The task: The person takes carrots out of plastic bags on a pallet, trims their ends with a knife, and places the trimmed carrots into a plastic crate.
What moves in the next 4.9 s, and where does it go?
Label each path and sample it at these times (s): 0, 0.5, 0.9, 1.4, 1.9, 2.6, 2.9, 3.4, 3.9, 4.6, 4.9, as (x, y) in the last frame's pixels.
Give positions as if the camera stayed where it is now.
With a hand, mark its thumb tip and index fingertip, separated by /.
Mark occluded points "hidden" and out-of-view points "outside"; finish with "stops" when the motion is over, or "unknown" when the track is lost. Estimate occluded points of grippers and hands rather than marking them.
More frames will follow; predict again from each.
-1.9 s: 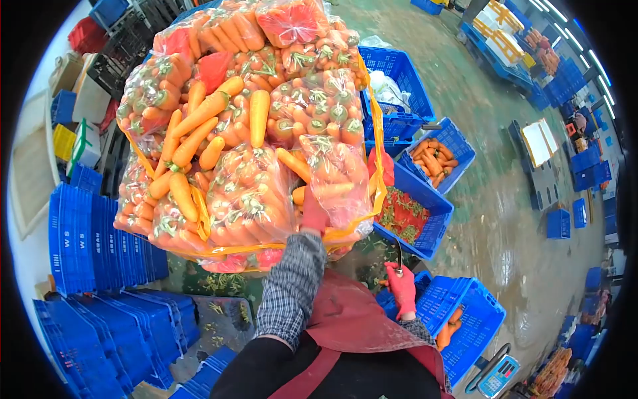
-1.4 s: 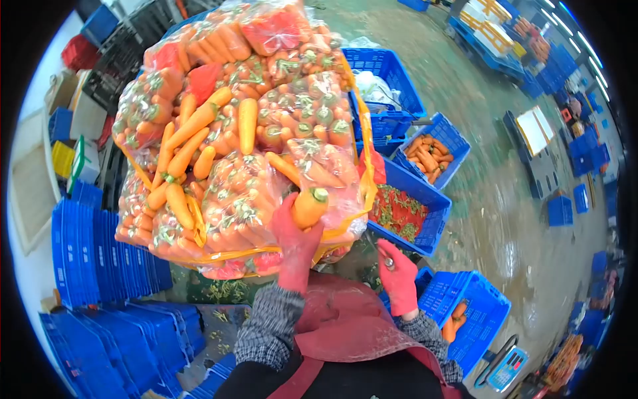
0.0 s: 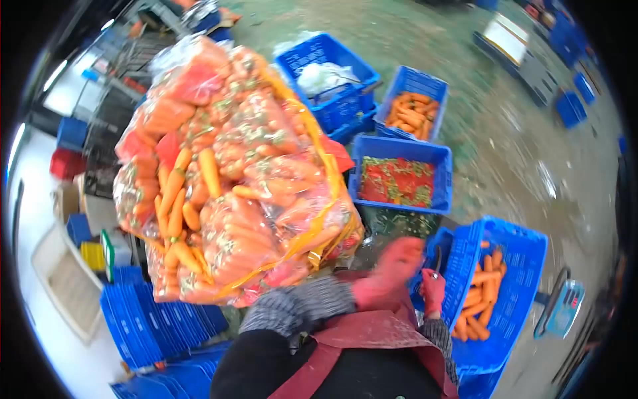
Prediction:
curved knife: (438, 260) (407, 227) (340, 245) (328, 248) (426, 238) (437, 261) (402, 234) (380, 235) (342, 227) (415, 245) (432, 248)
carrot: hidden hidden (262, 235) (316, 252) (396, 254) hidden hidden hidden hidden hidden hidden
carrot: (251, 193) (251, 193) (251, 193) (251, 193) (251, 193) (251, 193) (236, 190) (231, 215) (322, 246) (496, 290) hidden
left hand: (416, 260)/(418, 250) (303, 213)/(292, 201) (275, 242)/(255, 228) (328, 258)/(307, 232) (409, 272)/(404, 235) (307, 232)/(305, 225) (261, 191)/(260, 187) (222, 230)/(219, 205) (317, 277)/(314, 245) (492, 304)/(492, 295) (421, 257)/(420, 240)
right hand: (425, 272)/(424, 273) (396, 240)/(396, 240) (335, 242)/(334, 231) (341, 250)/(334, 234) (430, 249)/(432, 245) (422, 272)/(421, 274) (396, 248)/(395, 249) (376, 249)/(375, 245) (355, 236)/(356, 215) (426, 272)/(425, 275) (417, 258)/(416, 259)

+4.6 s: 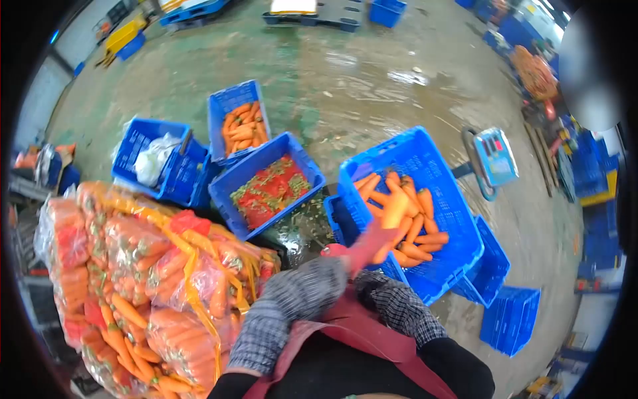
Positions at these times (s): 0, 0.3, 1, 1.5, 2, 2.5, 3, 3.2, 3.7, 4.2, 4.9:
curved knife: (292, 244) (316, 231) (177, 276) (173, 267) (200, 296) (312, 227) (340, 228) (309, 229) (240, 258) (206, 296) hidden
carrot: hidden hidden hidden (172, 311) (212, 322) (270, 253) hidden hidden hidden hidden hidden
carrot: hidden hidden hidden hidden hidden hidden hidden hidden (172, 317) (200, 297) (245, 248)
left hand: (398, 231)/(394, 223) (291, 257)/(279, 244) (201, 299)/(198, 295) (175, 301)/(174, 306) (208, 323)/(206, 302) (288, 255)/(270, 233) (317, 249)/(307, 235) (206, 309)/(199, 304) (194, 335)/(186, 328) (181, 298)/(195, 284) (257, 248)/(264, 242)
right hand: (330, 251)/(334, 252) (311, 248)/(312, 249) (186, 274)/(186, 267) (182, 276)/(184, 265) (209, 292)/(193, 286) (308, 231)/(311, 227) (335, 246)/(333, 247) (305, 248)/(306, 249) (242, 276)/(242, 273) (216, 292)/(205, 282) (302, 229)/(302, 226)

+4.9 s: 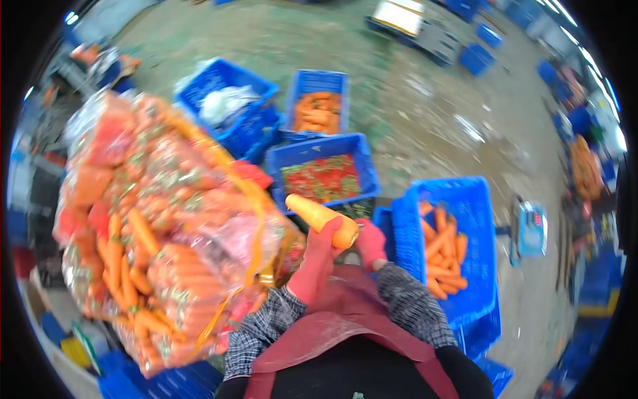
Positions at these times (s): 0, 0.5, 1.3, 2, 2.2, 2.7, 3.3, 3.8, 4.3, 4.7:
curved knife: hidden hidden (304, 229) (216, 222) (191, 191) (226, 252) hidden hidden (303, 215) (270, 266)
carrot: hidden hidden hidden (202, 265) (195, 266) (181, 263) (305, 247) hidden hidden hidden
clear plastic bag: (224, 234) (224, 234) (228, 221) (223, 231) (219, 235) (223, 226) stops
left hand: (338, 225)/(339, 222) (386, 252)/(383, 241) (192, 219)/(185, 222) (193, 250)/(169, 248) (192, 264)/(180, 258) (158, 283)/(163, 266) (283, 217)/(304, 219) (407, 246)/(408, 242) (228, 237)/(221, 236) (191, 282)/(194, 270)
right hand: (360, 227)/(359, 223) (370, 243)/(370, 244) (303, 245)/(303, 243) (222, 236)/(228, 219) (195, 215)/(200, 208) (220, 253)/(214, 239) (352, 233)/(354, 226) (374, 243)/(373, 242) (302, 232)/(301, 230) (264, 269)/(258, 263)

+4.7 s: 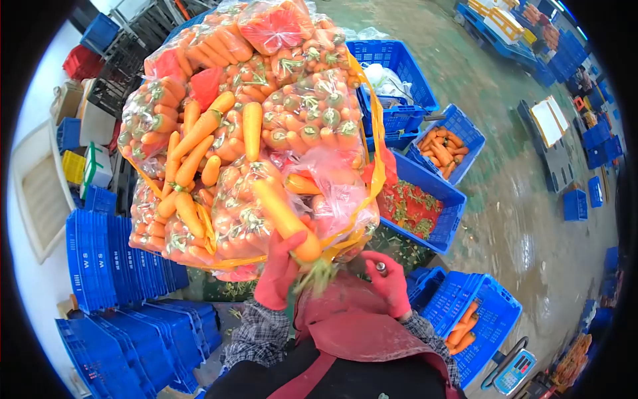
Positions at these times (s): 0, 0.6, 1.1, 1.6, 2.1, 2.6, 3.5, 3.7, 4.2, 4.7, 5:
curved knife: (377, 265) (404, 241) (438, 257) (424, 255) (400, 250) (339, 158) (383, 164) (365, 240) (420, 276) (450, 295) (455, 296)
carrot: (287, 221) (384, 235) (422, 235) (485, 333) hidden hidden hidden hidden hidden hidden hidden
carrot: hidden hidden hidden hidden (337, 177) (333, 197) (325, 236) (349, 227) (392, 246) (479, 350) hidden
left hand: (304, 229)/(306, 216) (392, 224)/(402, 223) (437, 240)/(436, 231) (470, 348)/(474, 340) (312, 196)/(307, 188) (334, 176)/(334, 172) (312, 221)/(326, 218) (329, 217)/(349, 212) (381, 231)/(390, 232) (481, 344)/(479, 344) (381, 228)/(384, 227)
right hand: (369, 264)/(367, 255) (406, 253)/(415, 238) (434, 265)/(435, 265) (469, 355)/(465, 347) (393, 252)/(392, 241) (339, 177)/(348, 155) (373, 180)/(381, 171) (373, 252)/(380, 234) (430, 256)/(433, 246) (443, 304)/(440, 302) (441, 299)/(437, 299)

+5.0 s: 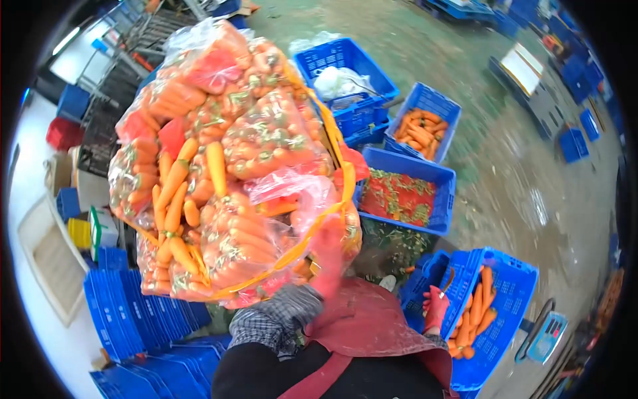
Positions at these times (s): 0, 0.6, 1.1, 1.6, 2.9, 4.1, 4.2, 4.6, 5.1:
curved knife: (449, 280) (372, 256) (294, 195) (416, 178) (465, 190) (363, 136) (330, 126) (210, 44) hidden
carrot: (276, 207) (270, 208) (276, 230) (216, 238) (366, 238) hidden hidden hidden hidden
clear plastic bag: (294, 199) (310, 209) (294, 224) (275, 206) (275, 206) (149, 160) (98, 166) (73, 120) (259, 200)
red plastic sheet: (304, 195) (315, 208) (302, 193) (392, 200) (293, 147) stops
yellow tape strip: (324, 216) (324, 216) (324, 216) (324, 216) (324, 216) (191, 178) (148, 177) (259, 197) (259, 197)
left hand: (339, 230)/(343, 228) (290, 221)/(286, 218) (286, 245)/(280, 225) (214, 243)/(210, 226) (366, 220)/(385, 234) (64, 149)/(56, 137) unknown
right hand: (433, 286)/(430, 286) (361, 256)/(362, 247) (290, 221)/(301, 186) (412, 198)/(408, 198) (451, 207)/(450, 202) (331, 163)/(329, 139) (296, 152)/(293, 133) (183, 83)/(192, 69) (246, 181)/(241, 182)

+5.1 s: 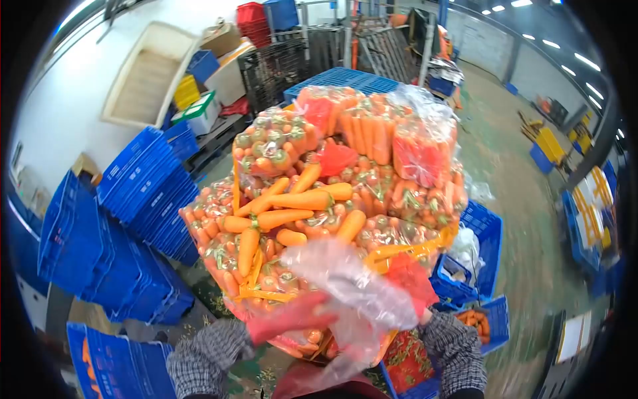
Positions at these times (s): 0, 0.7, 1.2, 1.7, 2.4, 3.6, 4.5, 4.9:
curved knife: hidden hidden (357, 260) (393, 380) hidden hidden (275, 116) hidden
carrot: (299, 200) (299, 200) (339, 231) (364, 386) hidden hidden hidden hidden
clear plastic bag: (349, 294) (418, 103) (426, 109) stops
left hand: (332, 318)/(331, 298) (272, 243)/(266, 227) (327, 244)/(332, 215) outside/(373, 388) outside (247, 139)/(247, 131) (258, 125)/(257, 127) (262, 131)/(258, 132)
right hand: (372, 299)/(365, 291) (377, 101)/(378, 103) (350, 257)/(360, 247) (387, 397)/(397, 391) outside (260, 153)/(270, 165) (266, 129)/(279, 134) (266, 116)/(272, 116)

